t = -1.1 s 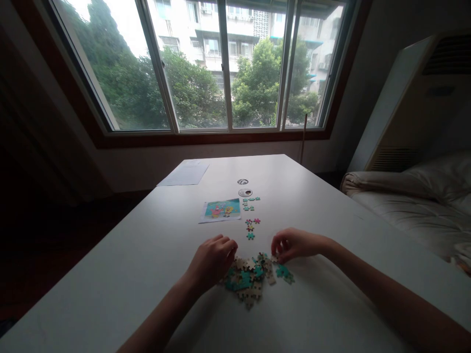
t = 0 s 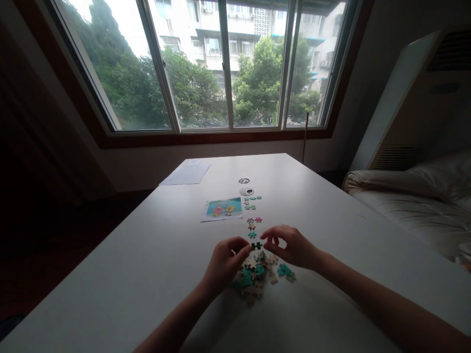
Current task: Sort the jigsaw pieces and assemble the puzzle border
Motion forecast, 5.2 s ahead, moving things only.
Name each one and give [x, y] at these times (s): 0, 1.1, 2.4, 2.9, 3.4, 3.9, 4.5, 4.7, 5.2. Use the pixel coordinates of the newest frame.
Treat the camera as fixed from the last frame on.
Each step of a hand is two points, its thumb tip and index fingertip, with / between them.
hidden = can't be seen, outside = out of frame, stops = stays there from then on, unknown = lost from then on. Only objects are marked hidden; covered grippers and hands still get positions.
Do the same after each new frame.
green and dark patterned jigsaw piece: [257, 246] [266, 227] [261, 227] stops
teal edge jigsaw piece: [284, 270] [284, 270] [284, 270] [278, 267] [260, 253] [257, 246] [261, 242] [271, 222] [274, 220]
left hand: [252, 247]/[252, 253] [242, 250]/[243, 255] [241, 250]/[243, 255] [244, 254]/[246, 258] [256, 262]/[258, 264] [253, 251]/[253, 257] [252, 247]/[251, 253] [245, 245]/[245, 250] [242, 245]/[242, 250]
right hand: [265, 248]/[261, 242] [273, 227]/[272, 228] [286, 270]/[281, 258] [279, 272]/[279, 264] [263, 253]/[265, 251] [265, 247]/[265, 245] [269, 240]/[268, 240] [279, 224]/[278, 224] [281, 222]/[280, 221]

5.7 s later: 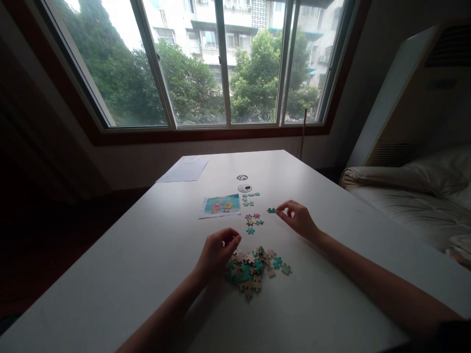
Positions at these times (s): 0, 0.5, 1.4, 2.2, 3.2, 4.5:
teal edge jigsaw piece: [272, 211] [265, 193] stops
pale green edge jigsaw piece: [286, 270] [286, 270] [286, 270] [283, 269] [255, 246] [263, 220]
left hand: [239, 237]/[240, 242] [237, 235]/[237, 240] [233, 233]/[233, 238] [232, 244]/[236, 248] [250, 248]/[250, 255] [242, 245]/[242, 251]
right hand: [278, 211]/[278, 212] [269, 194]/[269, 194] [266, 190]/[264, 189] [288, 280]/[286, 265] [257, 246]/[257, 243] [272, 222]/[271, 223]

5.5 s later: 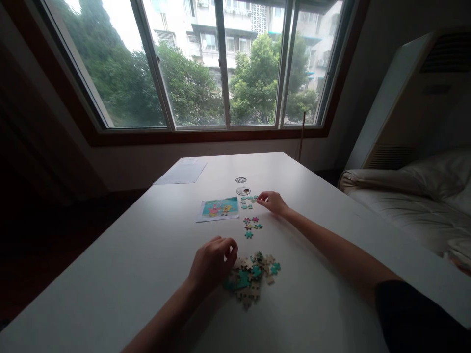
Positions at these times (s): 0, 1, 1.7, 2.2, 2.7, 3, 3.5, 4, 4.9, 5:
teal green jigsaw piece: [269, 259] [269, 259] [270, 261] [255, 255] [252, 253] [254, 247] [267, 221] [267, 228] stops
left hand: [234, 249]/[235, 254] [232, 249]/[234, 254] [238, 255]/[240, 259] [252, 259]/[251, 263] [248, 256]/[248, 260] [246, 254]/[247, 258] [242, 256]/[244, 260] stops
right hand: [258, 201]/[258, 201] [255, 203]/[254, 203] [274, 267]/[272, 260] [259, 256]/[259, 258] [260, 253]/[259, 250] [263, 246]/[262, 245] [275, 222]/[273, 222] [273, 227]/[272, 227] [266, 243]/[262, 239] [265, 255]/[258, 250]

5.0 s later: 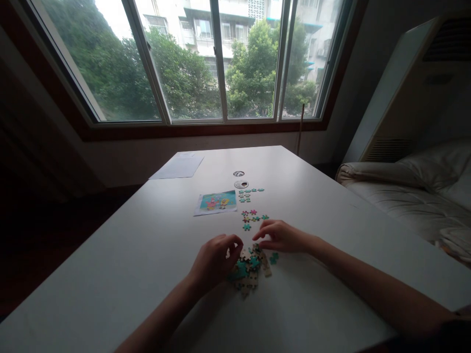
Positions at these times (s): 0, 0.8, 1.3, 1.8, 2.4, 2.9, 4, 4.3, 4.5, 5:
dark multicolored edge jigsaw piece: [256, 248] [251, 248] [248, 244] [247, 236] [260, 217] [262, 212] [250, 194] stops
yellow-green patterned jigsaw piece: hidden hidden hidden hidden hidden [232, 242] [220, 238] [220, 237] [221, 236] [239, 239]
left hand: [238, 248]/[242, 250] [244, 252]/[246, 252] [247, 251]/[250, 257] [247, 241]/[246, 247] [237, 244]/[244, 232] [229, 244]/[231, 245] [216, 238]/[218, 240] [217, 239]/[219, 240] [217, 238]/[219, 240] [234, 239]/[234, 246]
right hand: [261, 246]/[255, 241] [256, 249]/[253, 248] [252, 246]/[249, 244] [253, 245]/[252, 234] [264, 223]/[262, 215] [267, 219]/[265, 210] [252, 194]/[251, 193] [251, 194]/[250, 193] [253, 195]/[251, 194] [252, 241]/[249, 238]

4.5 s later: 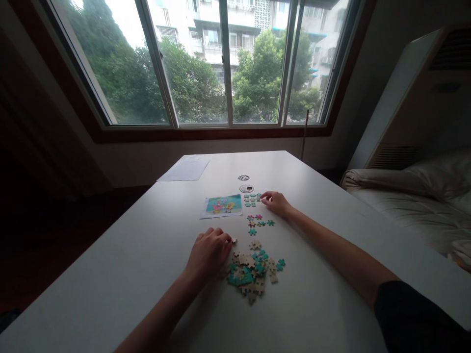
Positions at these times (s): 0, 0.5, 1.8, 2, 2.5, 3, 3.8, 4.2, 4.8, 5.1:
yellow-green patterned jigsaw piece: [234, 240] [254, 244] [282, 215] [286, 218] [285, 224] stops
green jigsaw piece with tan back: [255, 246] [255, 246] [255, 246] [255, 246] [255, 246] [255, 246] [259, 249] [261, 239] [256, 241] [257, 242]
left hand: [230, 242]/[232, 244] [247, 243]/[247, 251] [244, 242]/[243, 248] [243, 243]/[242, 248] [244, 243]/[247, 246] [245, 245]/[259, 242] [241, 250]/[259, 250] [254, 246]/[259, 245] [252, 242]/[253, 247] [254, 243]/[254, 247]
right hand: [263, 200]/[260, 199] [265, 246]/[262, 243] [288, 215]/[286, 215] [291, 217]/[290, 218] [290, 222]/[288, 222] [290, 222]/[288, 222] [269, 252]/[265, 249] [267, 235]/[267, 238] [264, 245]/[262, 242] [265, 244]/[263, 242]

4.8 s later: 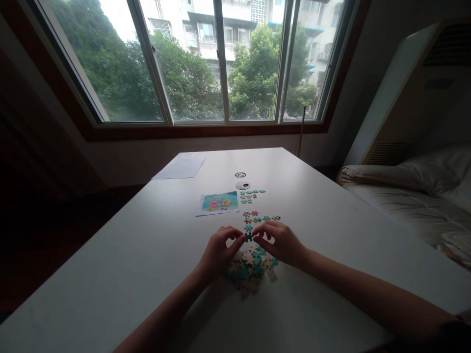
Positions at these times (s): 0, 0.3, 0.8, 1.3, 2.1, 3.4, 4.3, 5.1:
green jigsaw piece with tan back: [249, 236] [249, 237] [269, 212] [269, 213] [261, 218] [260, 226] stops
bright turquoise jigsaw piece: [274, 261] [274, 261] [274, 261] [274, 261] [274, 261] [277, 259] [256, 252] [253, 244]
left hand: [244, 237]/[244, 242] [246, 238]/[246, 242] [238, 237]/[239, 242] [238, 237]/[238, 242] [236, 237]/[237, 242] [237, 238]/[238, 243] [252, 252]/[253, 257] [247, 243]/[246, 247]
right hand: [256, 239]/[254, 237] [256, 238]/[255, 237] [276, 215]/[274, 214] [276, 216]/[273, 215] [267, 218]/[267, 219] [284, 265]/[276, 255] [260, 252]/[261, 249] [261, 247]/[261, 241]

